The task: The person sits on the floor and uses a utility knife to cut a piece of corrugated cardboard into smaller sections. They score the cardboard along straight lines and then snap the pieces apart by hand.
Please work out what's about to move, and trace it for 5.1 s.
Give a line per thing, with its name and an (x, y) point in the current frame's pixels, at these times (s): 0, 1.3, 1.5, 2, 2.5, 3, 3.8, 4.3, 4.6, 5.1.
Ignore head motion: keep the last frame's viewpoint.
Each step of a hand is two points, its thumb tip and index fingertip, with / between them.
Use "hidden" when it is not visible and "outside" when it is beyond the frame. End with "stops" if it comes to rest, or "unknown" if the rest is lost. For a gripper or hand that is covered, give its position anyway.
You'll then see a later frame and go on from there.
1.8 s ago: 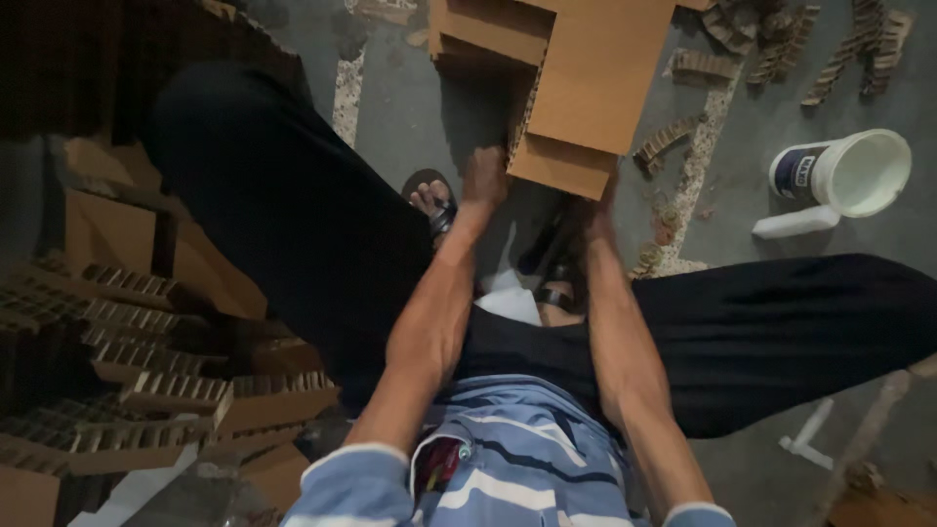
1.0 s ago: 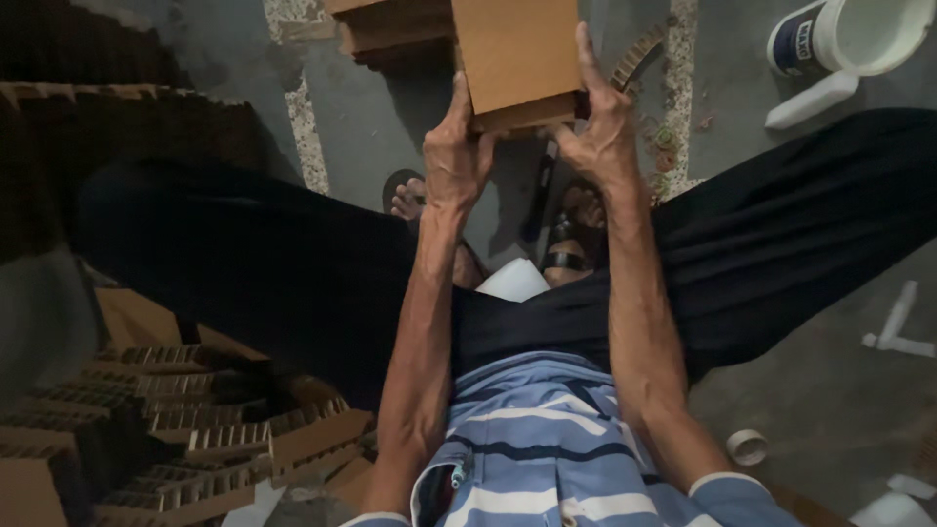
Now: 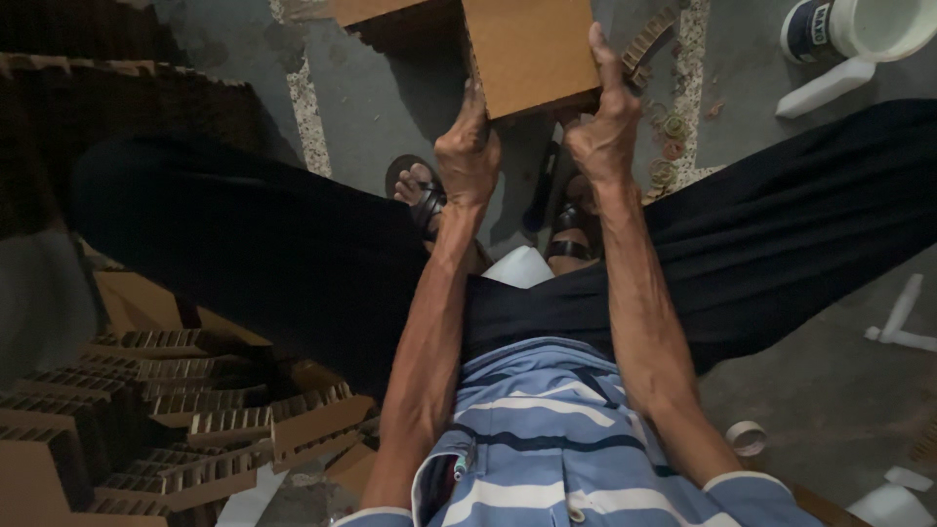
stack of L-shaped cardboard pieces: (524, 38) (533, 58) (536, 57) (527, 57) (524, 55) (526, 57) (527, 58) (523, 57) (528, 55) (506, 32)
left hand: (484, 124)/(479, 76) (479, 130)/(472, 113) (479, 128)/(471, 115) (488, 135)/(464, 73) (483, 138)/(477, 102) (485, 122)/(485, 90) (487, 125)/(465, 60) (497, 127)/(461, 63) (497, 122)/(462, 55) (361, 48)/(347, 19)
right hand: (555, 96)/(594, 28) (551, 109)/(552, 102) (554, 103)/(555, 98) (560, 117)/(564, 84) (564, 106)/(562, 92) (573, 97)/(568, 84) (574, 104)/(582, 41) (573, 111)/(586, 38) (578, 114)/(585, 49) outside

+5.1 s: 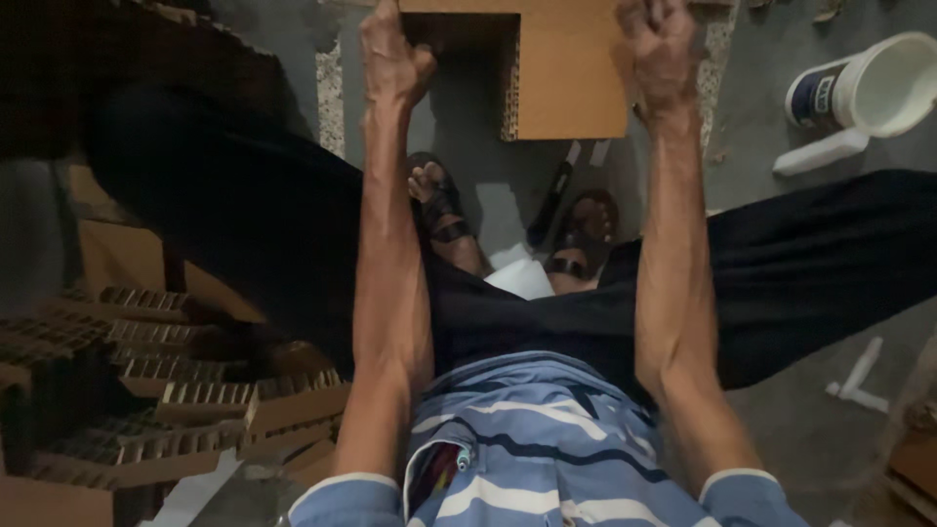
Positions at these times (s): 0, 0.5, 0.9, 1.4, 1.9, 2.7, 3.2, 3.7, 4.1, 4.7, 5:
stack of L-shaped cardboard pieces: (564, 44) (548, 38) (550, 39) (553, 38) (577, 27) stops
black utility knife: (555, 195) (555, 195) (555, 195) (555, 195) (555, 195) (612, 154) hidden hidden hidden hidden hidden
left hand: (415, 32)/(408, 1) (418, 6)/(405, 13) (418, 40)/outside (413, 38)/outside (483, 118)/(474, 130) (504, 118)/(499, 127) (507, 123)/(500, 132) (511, 129)/(503, 138) (507, 133)/(503, 147) (509, 127)/(506, 136) (502, 127)/(495, 139)
right hand: (625, 21)/outside (589, 8)/outside (586, 8)/outside (590, 3)/outside (583, 140)/(596, 144) (624, 106)/(627, 115) (615, 108)/(623, 112) (609, 107)/(621, 106) (607, 109)/(620, 105) (604, 106)/(615, 100) (651, 101)/(659, 114)

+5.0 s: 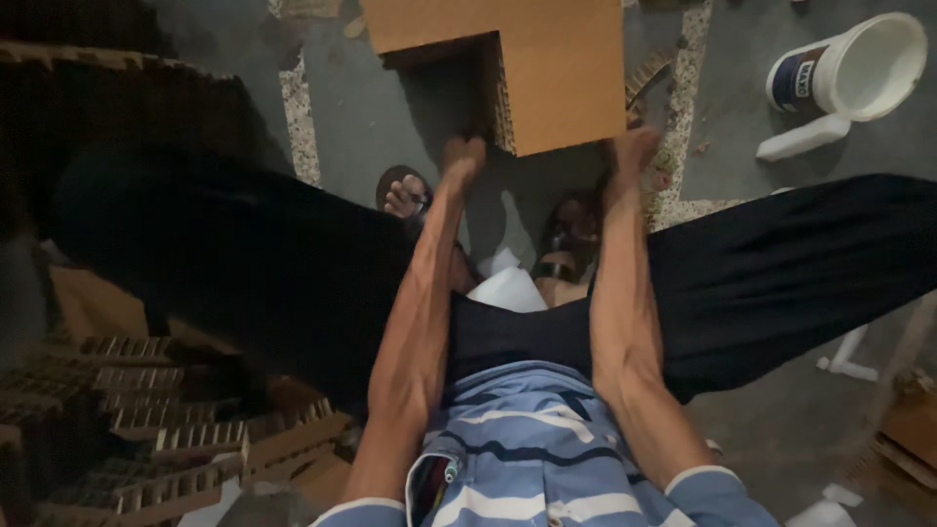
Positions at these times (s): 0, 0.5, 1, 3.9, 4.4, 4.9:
black utility knife: hidden (609, 246) (555, 273) (441, 173) stops
steel ruler: hidden (606, 71) (525, 100) (500, 82) stops
left hand: (476, 140)/(470, 151) (476, 155)/(466, 156) (563, 272)/(550, 247) (499, 38)/(478, 30) (496, 33)/(473, 31) (494, 44)/(469, 29)
right hand: (622, 108)/(631, 120) (616, 138)/(624, 123) (600, 167)/(590, 150) (503, 158)/(520, 130) stops

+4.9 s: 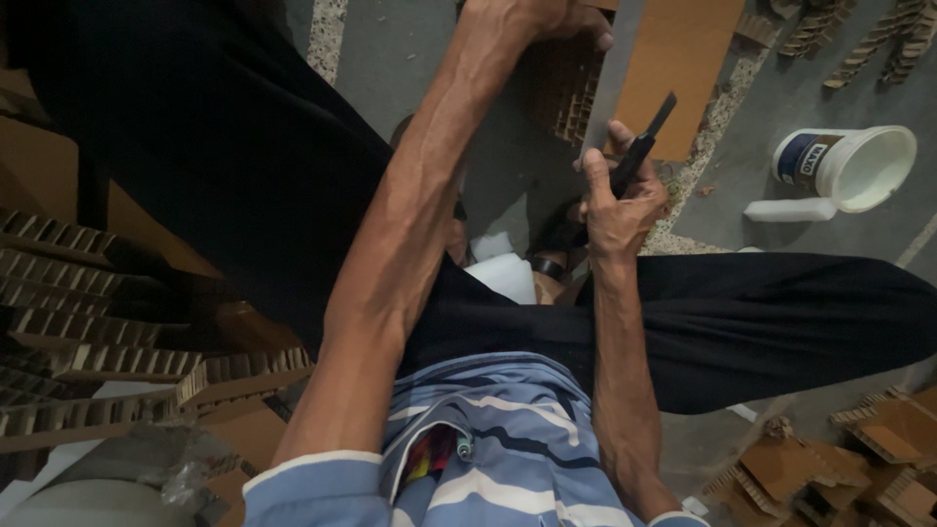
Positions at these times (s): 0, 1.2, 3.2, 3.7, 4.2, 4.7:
black utility knife: (632, 158) (632, 161) (630, 160) (667, 178) (667, 16) (675, 5)
steel ruler: (612, 73) (612, 74) (630, 61) (647, 58) (644, 74) (644, 74)
right hand: (592, 153)/(610, 128) (592, 152)/(611, 129) (590, 158)/(612, 128) (640, 174)/(655, 147) outside outside

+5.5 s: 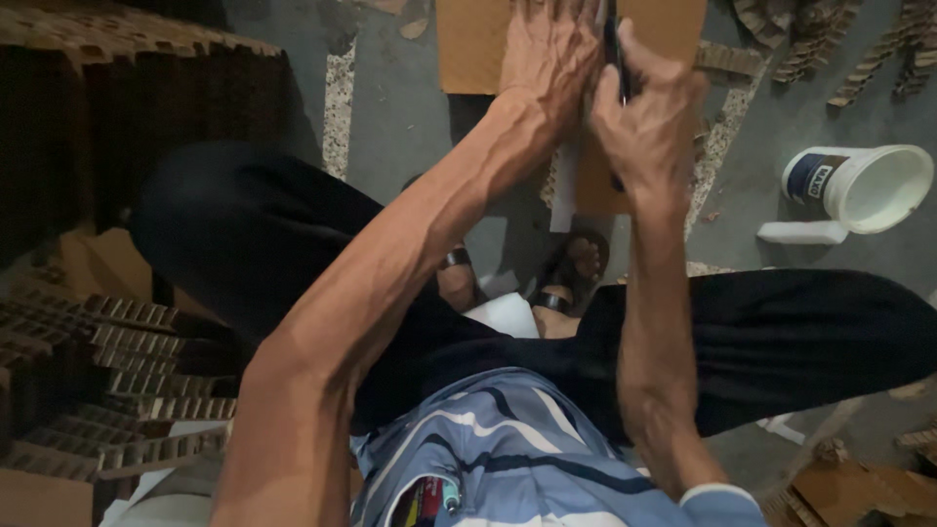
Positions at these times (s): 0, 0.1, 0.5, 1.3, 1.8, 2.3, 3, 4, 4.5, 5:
black utility knife: (618, 76) (614, 103) (590, 225) (595, 190) (647, 232) (657, 155) (654, 47) (677, 64) (689, 66) (676, 60)
steel ruler: (572, 143) (572, 143) (572, 143) (574, 122) (634, 114) (625, 182) stops
right hand: (616, 66)/(626, 20) (606, 110)/(619, 63) (583, 229)/(597, 193) (565, 199)/(597, 190) (626, 206)/(649, 202) (650, 163)/(684, 119) (651, 29)/(647, 10) (672, 10)/outside (683, 8)/outside (653, 30)/(692, 29)

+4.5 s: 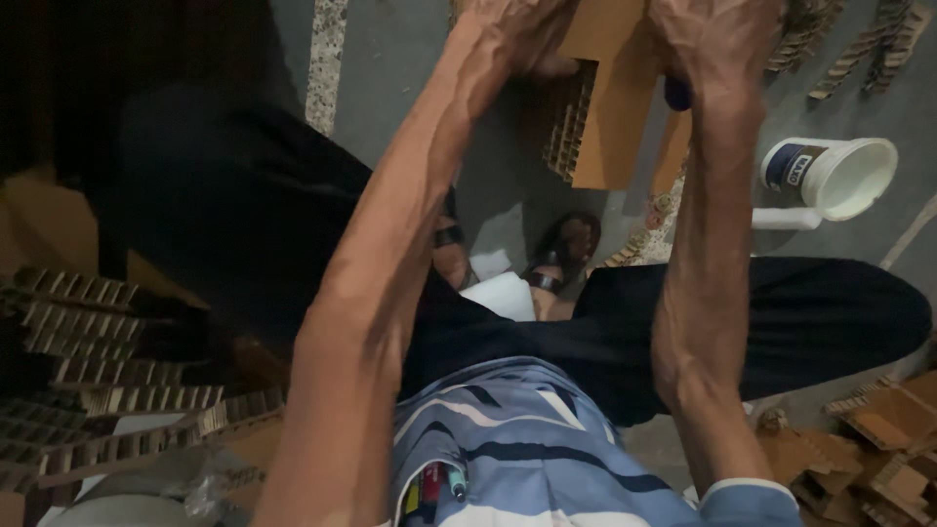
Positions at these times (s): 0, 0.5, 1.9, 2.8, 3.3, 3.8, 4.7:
black utility knife: (679, 51) (673, 41) (616, 146) (599, 213) (592, 219) (573, 217) (651, 50)
right hand: outside (654, 9)/(690, 11) (615, 156)/(628, 116) (592, 215)/(608, 176) (584, 221)/(597, 184) (564, 217)/(581, 183) (652, 35)/outside

